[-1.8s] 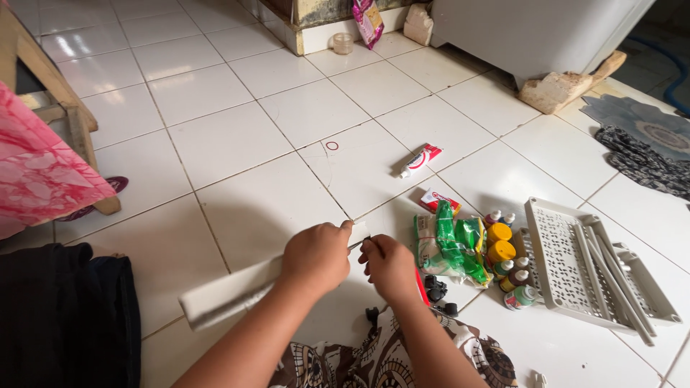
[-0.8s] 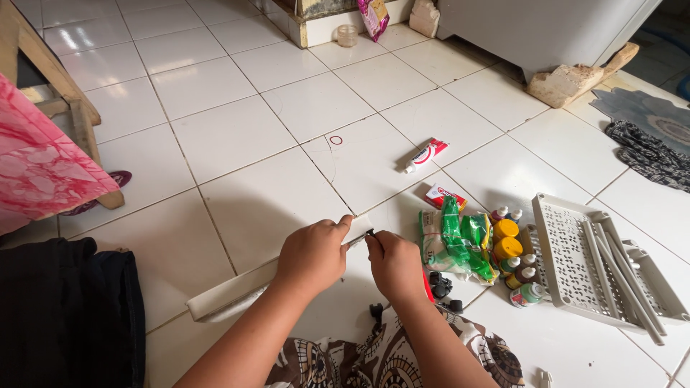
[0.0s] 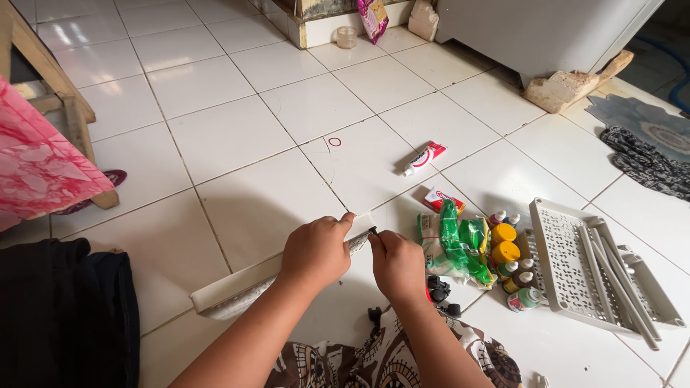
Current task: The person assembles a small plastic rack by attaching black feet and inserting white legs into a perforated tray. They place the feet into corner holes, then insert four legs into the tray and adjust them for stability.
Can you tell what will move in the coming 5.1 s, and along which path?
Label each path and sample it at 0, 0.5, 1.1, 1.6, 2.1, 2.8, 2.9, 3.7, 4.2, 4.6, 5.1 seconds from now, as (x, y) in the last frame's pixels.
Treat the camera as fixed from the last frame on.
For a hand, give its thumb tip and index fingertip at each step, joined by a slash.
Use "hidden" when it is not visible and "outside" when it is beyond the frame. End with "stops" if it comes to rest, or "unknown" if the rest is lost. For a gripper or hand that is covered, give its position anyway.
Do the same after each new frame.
white perforated plastic tray: (278, 269) (278, 270) (278, 266) (250, 245) (271, 241) (280, 245) stops
black caster wheel: (374, 315) (374, 315) (374, 315) (374, 315) (374, 315) (374, 315) (374, 315) (349, 290) (333, 274) (331, 276) (335, 270)
black caster stem: (373, 231) (376, 231) (376, 230) (376, 227) (385, 236) (383, 240) (381, 243) (381, 252) (364, 262) (360, 267) (358, 284)
left hand: (342, 243)/(349, 215) (345, 244)/(352, 215) (340, 241)/(352, 214) (316, 221)/(323, 195) (317, 263)/(312, 258) (357, 299)/(371, 292) (353, 309)/(367, 300) (363, 298)/(361, 292) (343, 278)/(334, 271) (329, 267)/(330, 265) (349, 272)/(350, 263)
right hand: (371, 238)/(378, 247) (374, 238)/(379, 245) (374, 238)/(377, 249) (378, 243)/(372, 246) (384, 244)/(381, 255) (384, 249)/(381, 259) (384, 252)/(381, 260) (382, 261)/(381, 267) (369, 273)/(364, 271) (366, 280)/(360, 277) (357, 294)/(355, 282)

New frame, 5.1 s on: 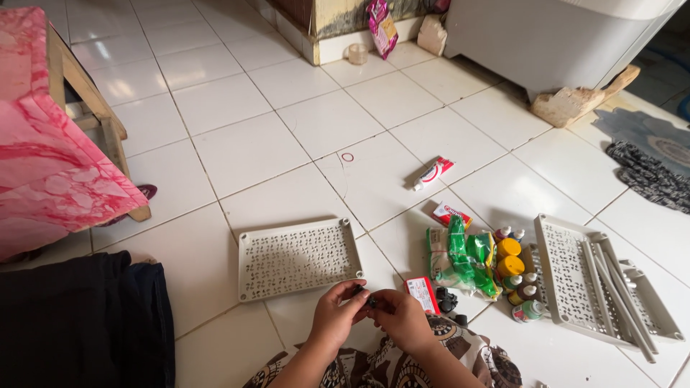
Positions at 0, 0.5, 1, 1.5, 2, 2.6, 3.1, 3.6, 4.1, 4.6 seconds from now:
black caster wheel: (354, 291) (349, 301) (353, 313) (363, 311) (367, 312) (368, 309) (366, 308) (368, 302) (371, 313) (383, 306)
black caster stem: (373, 303) (381, 307) (381, 327) (401, 305) (395, 305) (390, 309) (378, 314) hidden hidden hidden
left hand: (365, 292)/(366, 283) (357, 305)/(357, 299) (353, 312)/(356, 302) (363, 310)/(367, 299) (374, 322)/(372, 300) (373, 319)/(369, 295) (363, 311)/(366, 297) (375, 316)/(376, 303) (362, 302)/(373, 315) (357, 291)/(364, 305)
right hand: (373, 312)/(370, 301) (377, 312)/(370, 309) (378, 344)/(374, 317) (395, 311)/(392, 297) (406, 308)/(406, 296) (400, 311)/(400, 303) (386, 319)/(382, 312) (375, 321)/(374, 297) (362, 331)/(371, 295) (372, 318)/(380, 300)

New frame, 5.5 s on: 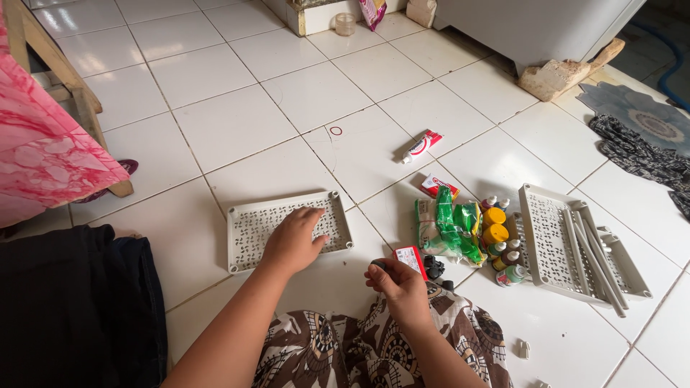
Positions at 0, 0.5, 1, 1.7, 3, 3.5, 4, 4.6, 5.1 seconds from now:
white perforated plastic tray: (288, 231) (288, 231) (306, 217) (328, 190) (345, 218) (348, 221) (318, 242) (309, 247) (304, 251)
black caster wheel: (378, 267) (379, 266) (378, 271) (392, 257) (402, 194) (391, 209) (385, 225) (384, 229) (380, 229)
black caster stem: hidden hidden hidden (381, 251) (393, 185) (383, 199) (375, 215) stops
left hand: (324, 237)/(320, 210) (281, 267)/(287, 263) (301, 226)/(300, 226) (321, 197)/(314, 184) (335, 235)/(334, 210) (355, 227)/(351, 192) (347, 233)/(357, 209) (342, 233)/(365, 191) (340, 238)/(365, 194)
right hand: (373, 269)/(373, 266) (375, 268)/(378, 256) (380, 263)/(373, 262) (384, 261)/(382, 260) (391, 201)/(399, 190) (381, 218)/(389, 204) (379, 236)/(384, 217) (382, 237)/(384, 220) (382, 237)/(381, 221)

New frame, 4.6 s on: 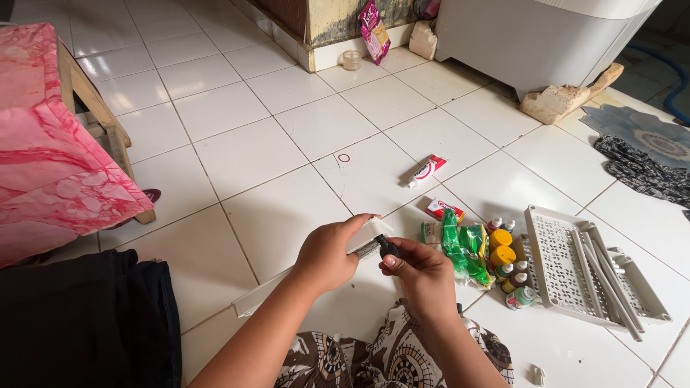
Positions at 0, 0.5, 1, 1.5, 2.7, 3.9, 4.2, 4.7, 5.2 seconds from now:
white perforated plastic tray: (318, 267) (313, 271) (326, 284) (337, 295) (363, 243) (359, 256) (349, 264) (347, 271) (348, 277)
black caster wheel: (388, 250) (384, 250) (393, 245) (384, 269) (323, 234) (318, 268) (303, 286) (300, 302) (301, 309)
black caster wheel: hidden hidden hidden hidden (439, 284) (436, 256) (413, 244) (386, 246) (386, 246)
left hand: (349, 254)/(369, 214) (346, 258)/(369, 217) (382, 278)/(369, 218) (411, 300)/(384, 251) (343, 230)/(325, 211) (352, 237)/(345, 219) (356, 244)/(343, 237) (357, 254)/(357, 231) (358, 258)/(363, 230)
right hand: (387, 257)/(388, 242) (386, 258)/(385, 242) (386, 258)/(396, 221) (394, 230)/(380, 232) (443, 283)/(438, 274) (434, 259)/(434, 250) (411, 255)/(412, 236) (385, 255)/(388, 241) (384, 256)/(390, 231)

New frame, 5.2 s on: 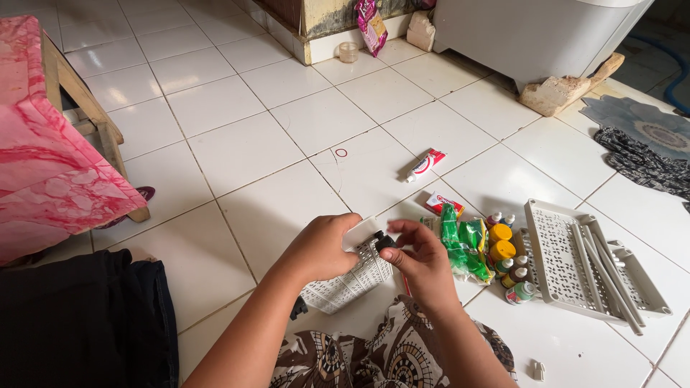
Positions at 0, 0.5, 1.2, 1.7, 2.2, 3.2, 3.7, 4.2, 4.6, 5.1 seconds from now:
white perforated plastic tray: (345, 275) (347, 283) (350, 291) (338, 237) (352, 231) (342, 237) (327, 249) (338, 255) (335, 259) (337, 264)
black caster wheel: (298, 308) (297, 311) (296, 315) (306, 297) (311, 283) (312, 299) (289, 315) (301, 314) (312, 312) (318, 318)
black caster wheel: (384, 242) (379, 254) (374, 244) (320, 215) (312, 254) hidden hidden hidden hidden hidden
black caster wheel: (444, 294) (444, 294) (444, 294) (444, 294) (445, 293) (451, 276) (435, 255) (416, 249) (393, 228) (384, 231)
left hand: (355, 255)/(360, 226) (391, 285)/(355, 246) (387, 271)/(346, 247) (326, 225)/(316, 218) (312, 256)/(300, 230) (319, 249)/(315, 225) (327, 247)/(317, 222) (362, 244)/(352, 225) (361, 240)/(348, 231) (357, 237)/(361, 223)
right hand: (382, 253)/(388, 226) (386, 265)/(380, 229) (380, 257)/(376, 227) (460, 262)/(459, 262) (444, 302)/(453, 285) (452, 284)/(459, 276) (441, 250)/(436, 248) (411, 260)/(406, 239) (384, 239)/(391, 220) (373, 242)/(384, 223)

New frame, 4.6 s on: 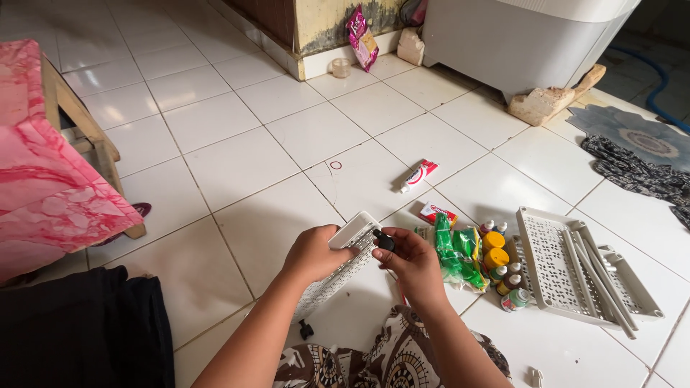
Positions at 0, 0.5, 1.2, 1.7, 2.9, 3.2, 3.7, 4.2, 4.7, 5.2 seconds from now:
white perforated plastic tray: (329, 275) (330, 280) (332, 289) (339, 290) (315, 284) (309, 279) (297, 274) (325, 247) (323, 255) (355, 264)
black caster wheel: (306, 330) (312, 336) (317, 341) (320, 346) (290, 338) (290, 334) (305, 314) (320, 296) (367, 285) (388, 303)
black caster wheel: hidden hidden hidden hidden (232, 322) (229, 315) (226, 299) (275, 313) (317, 326) (329, 328)
black caster wheel: (385, 241) (376, 245) (367, 244) (364, 245) (346, 249) (342, 250) (348, 257) (304, 224) (292, 240) hidden
black caster wheel: (455, 317) (455, 317) (455, 317) (455, 317) (455, 317) (455, 317) (455, 317) (451, 288) (414, 255) (399, 245)
left hand: (354, 255)/(341, 246) (349, 252)/(353, 237) (344, 257)/(353, 216) (379, 268)/(355, 220) (367, 259)/(350, 223) (360, 255)/(345, 227) (366, 258)/(353, 232) (326, 226)/(310, 204) (312, 245)/(295, 211) (348, 243)/(350, 212)
right hand: (377, 252)/(383, 233) (366, 256)/(376, 237) (369, 257)/(371, 237) (366, 257)/(368, 221) (369, 273)/(371, 233) (433, 278)/(431, 276) (452, 317)/(455, 311) (443, 295)/(451, 296) (409, 259)/(404, 253) (388, 247)/(392, 242)

